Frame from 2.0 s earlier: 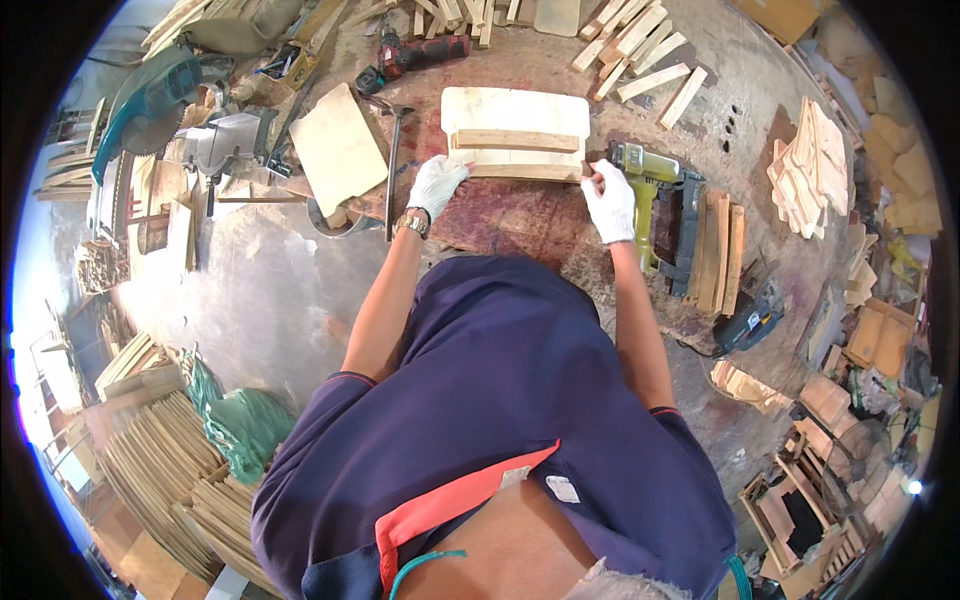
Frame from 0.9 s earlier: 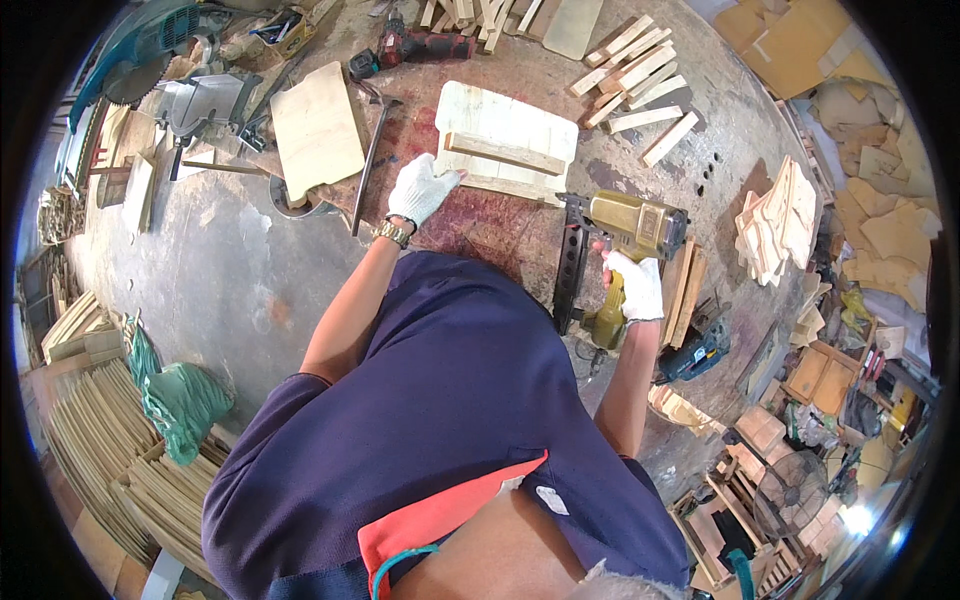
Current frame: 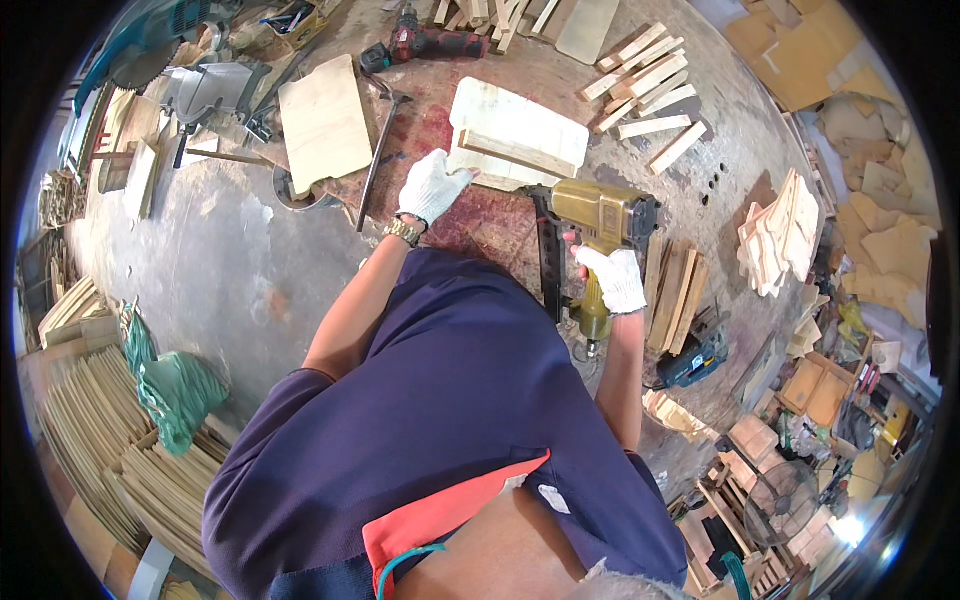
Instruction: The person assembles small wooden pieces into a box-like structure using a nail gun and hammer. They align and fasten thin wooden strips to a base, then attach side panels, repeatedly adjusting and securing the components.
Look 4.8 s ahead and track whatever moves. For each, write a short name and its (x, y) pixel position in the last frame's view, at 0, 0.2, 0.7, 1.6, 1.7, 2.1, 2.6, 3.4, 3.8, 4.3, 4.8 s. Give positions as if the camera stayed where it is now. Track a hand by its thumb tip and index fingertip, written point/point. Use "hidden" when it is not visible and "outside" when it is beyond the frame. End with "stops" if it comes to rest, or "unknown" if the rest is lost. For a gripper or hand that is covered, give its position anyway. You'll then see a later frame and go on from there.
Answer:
notched pale wooden panel: (518, 132) (518, 128) (521, 125) (498, 119) (501, 125) (541, 122) (492, 129) stops
olive-green nail gun: (594, 244) (593, 241) (585, 233) (610, 241) (595, 242) (574, 247) (565, 256) stops
thin wooden strip: (502, 183) (502, 178) (493, 172) (444, 167) (450, 158) (470, 127) (490, 97) (499, 95) stops
thin wooden strip: (654, 273) (654, 273) (654, 273) (654, 273) (654, 273) (654, 273) (654, 273) (515, 164) (482, 159) stops
left hand: (475, 170)/(444, 172) (475, 167)/(444, 170) (475, 164)/(449, 160) (452, 151)/(442, 129) (456, 148)/(449, 122) (514, 109)/(528, 76) (559, 99)/(575, 81) (404, 169)/(396, 151) (416, 164)/(414, 157) stops
right hand: (577, 250)/(573, 242) (578, 244)/(573, 237) (566, 240)/(561, 234) (593, 249)/(617, 230) (587, 255)/(619, 233) (542, 252)/(582, 225) (629, 300)/(646, 300) (557, 193)/(560, 182) (535, 175)/(546, 154) (541, 184)/(544, 169) (542, 184)/(546, 173)

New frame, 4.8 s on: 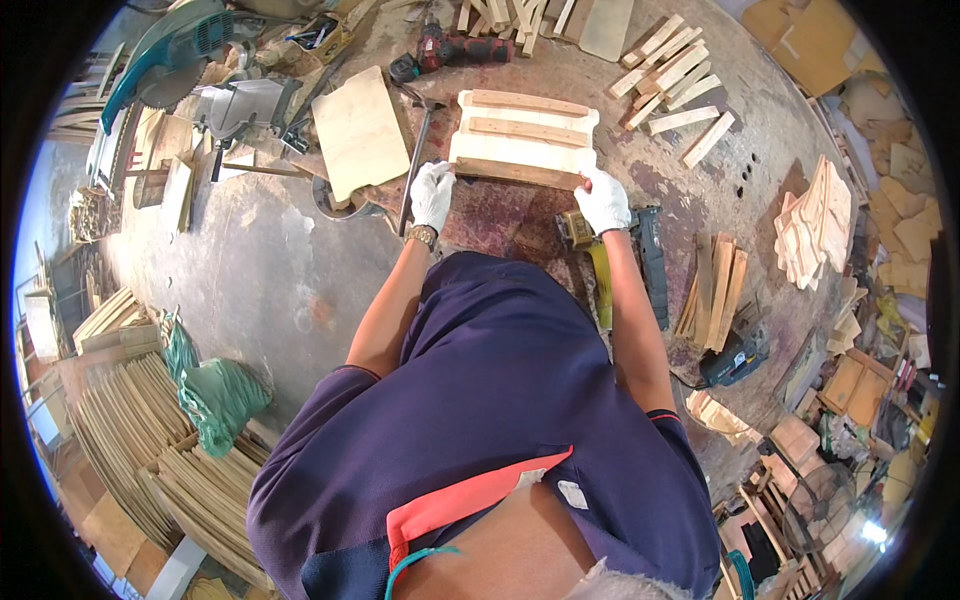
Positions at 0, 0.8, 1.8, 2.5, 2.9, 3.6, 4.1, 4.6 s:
notched pale wooden panel: (523, 138) (523, 138) (522, 136) (526, 132) (528, 131) (530, 125) (531, 118) (532, 111)
olive-green nail gun: (603, 259) (603, 259) (603, 259) (617, 249) (618, 248) (641, 230) (626, 218) (607, 207)
thin wooden strip: (530, 102) (530, 102) (528, 100) (534, 95) (537, 92) (540, 90) stops
left hand: (450, 174)/(448, 169) (449, 173)/(447, 168) (462, 148)/(458, 160) (476, 154)/(459, 165) (484, 155)/(455, 162) (483, 153)/(458, 159) (490, 151)/(464, 156) (499, 151)/(468, 150)
right hand: (579, 189)/(582, 178) (578, 190)/(581, 174) (575, 177)/(592, 172) (607, 233)/(633, 215) (600, 257)/(629, 240) (629, 238)/(624, 229) (612, 234)/(608, 211) (596, 229)/(590, 204)

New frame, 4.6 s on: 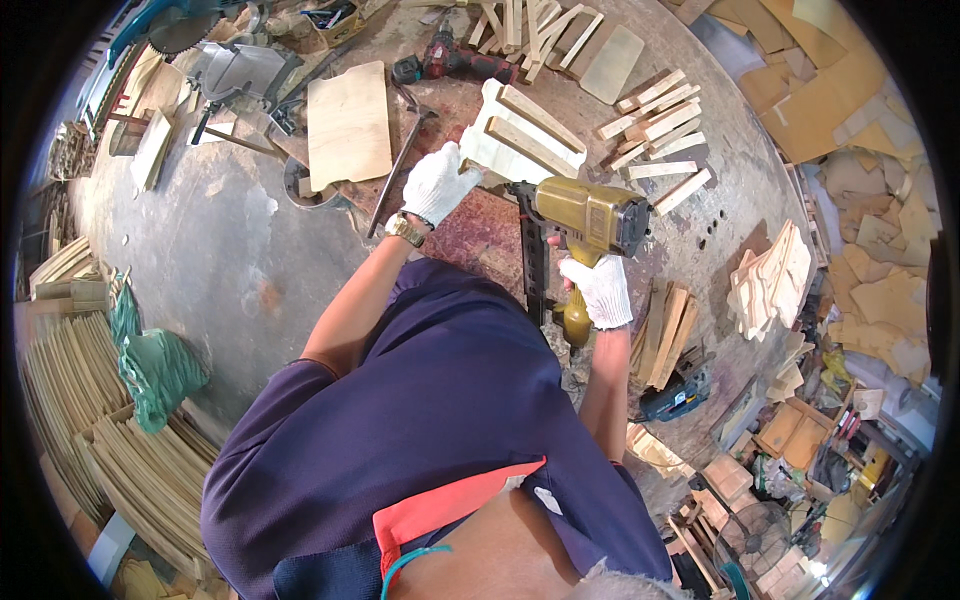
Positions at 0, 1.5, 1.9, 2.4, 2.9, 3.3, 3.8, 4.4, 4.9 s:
notched pale wooden panel: (522, 138) (504, 181) (504, 181) (505, 171) (481, 167) stops
olive-green nail gun: (578, 243) (595, 288) (592, 300) stops
metal claw hammer: (394, 165) (399, 165) (553, 239) (564, 277) (545, 292) (549, 236) (553, 187) (539, 195) (534, 217)
thin wooden strip: (540, 117) (507, 144) (507, 144) (515, 135) hidden hidden hidden hidden hidden
thin wooden strip: (495, 178) (502, 217) (502, 217) (498, 207) hidden hidden hidden hidden hidden
left hand: (482, 171)/(452, 164) (391, 213)/(383, 203) (460, 230)/(460, 230) (465, 147)/(458, 152) (450, 239)/(471, 213) (484, 212)/(471, 164) (496, 220)/(488, 169) stops
right hand: (564, 262)/(561, 237) (582, 284)/(613, 266) (543, 226)/(534, 219) (545, 287)/(543, 289) (530, 301)/(528, 306) (551, 237)/(548, 244) (553, 198)/(551, 208) (535, 208)/(540, 221) (533, 219)/(537, 234)

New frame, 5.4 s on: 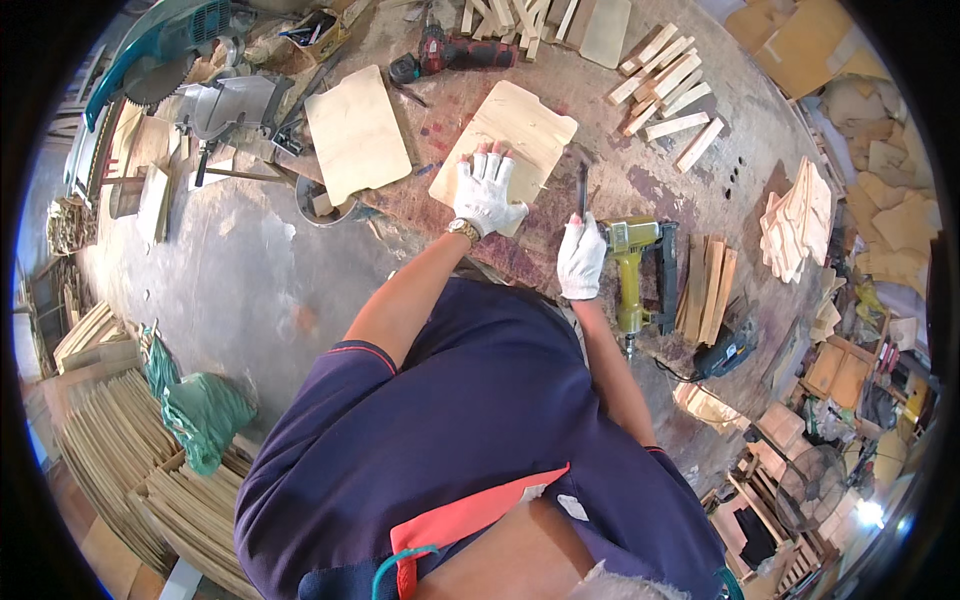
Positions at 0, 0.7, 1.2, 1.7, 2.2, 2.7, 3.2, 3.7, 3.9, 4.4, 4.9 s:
metal claw hammer: (581, 207) (563, 222) (556, 230) (547, 253) (549, 226) (530, 196) (524, 218) (540, 189) (555, 173) (535, 203) (561, 154)
left hand: (524, 206)/(508, 151) (514, 192)/(511, 151) (507, 182)/(512, 153) unknown
right hand: (566, 219)/(568, 229) (555, 226)/(562, 238) (556, 245)/(556, 254) (545, 260)/(557, 266) (547, 231)/(555, 244) (532, 210)/(539, 221) (521, 228)/(534, 233) (538, 192)/(550, 206) (544, 192)/(552, 204) (533, 207)/(545, 219) (555, 168)/(562, 183)

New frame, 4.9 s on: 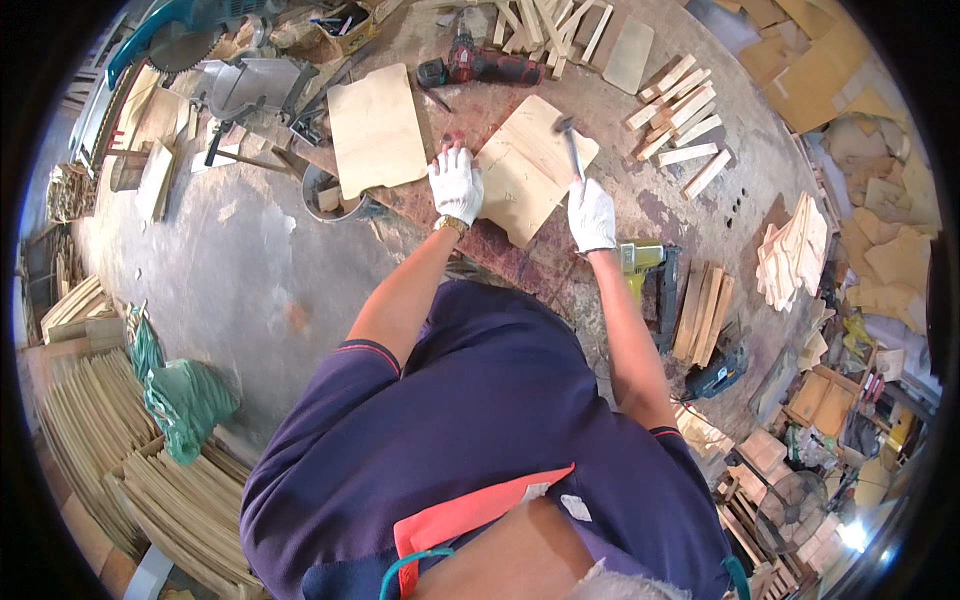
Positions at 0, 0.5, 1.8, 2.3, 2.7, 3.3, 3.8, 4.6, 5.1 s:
metal claw hammer: (576, 172) (557, 201) (577, 119) (542, 143) (551, 155) (523, 168) (510, 194) (505, 202) (587, 218)
right hand: (570, 186)/(574, 200) (556, 203)/(563, 217) (564, 133)/(563, 150) (537, 149)/(545, 165) (538, 163)/(541, 181) (520, 183)/(531, 198) (511, 199)/(518, 216) (511, 209)/(524, 221) (547, 240)/(562, 226)

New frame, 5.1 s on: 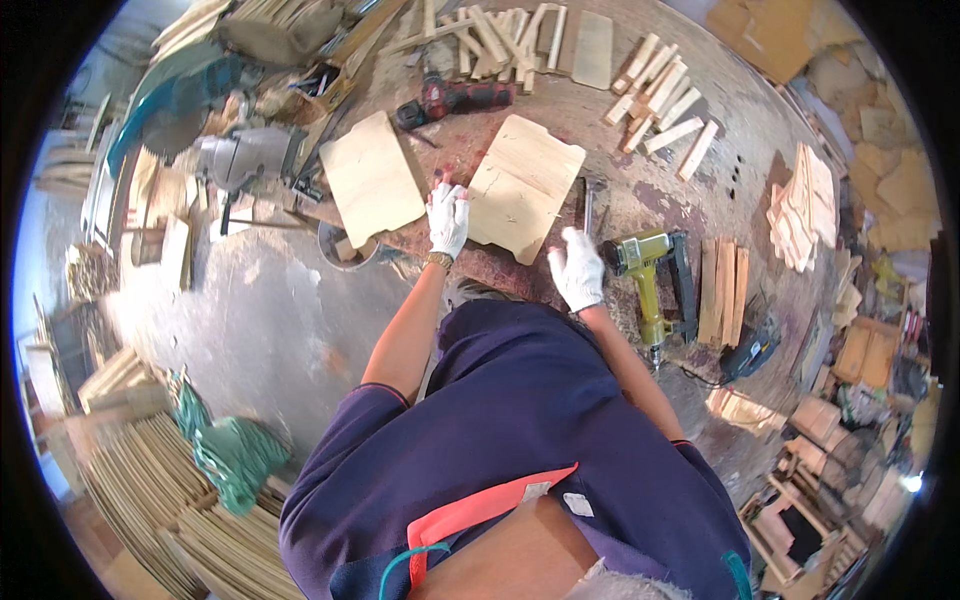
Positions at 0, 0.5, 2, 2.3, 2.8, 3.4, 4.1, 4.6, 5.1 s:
notched pale wooden panel: (521, 187) (570, 198) (521, 201) stops
left hand: (466, 196)/(464, 193) (511, 218)/(523, 209) (509, 196)/(505, 206) (500, 189)/(497, 201) (485, 176)/(484, 189) (476, 170)/(478, 177) (476, 170)/(482, 176) (481, 171)/(484, 179) (484, 173)/(485, 182)
right hand: (553, 252)/(565, 235) (590, 232)/(566, 228) (568, 263)/(554, 273) stops

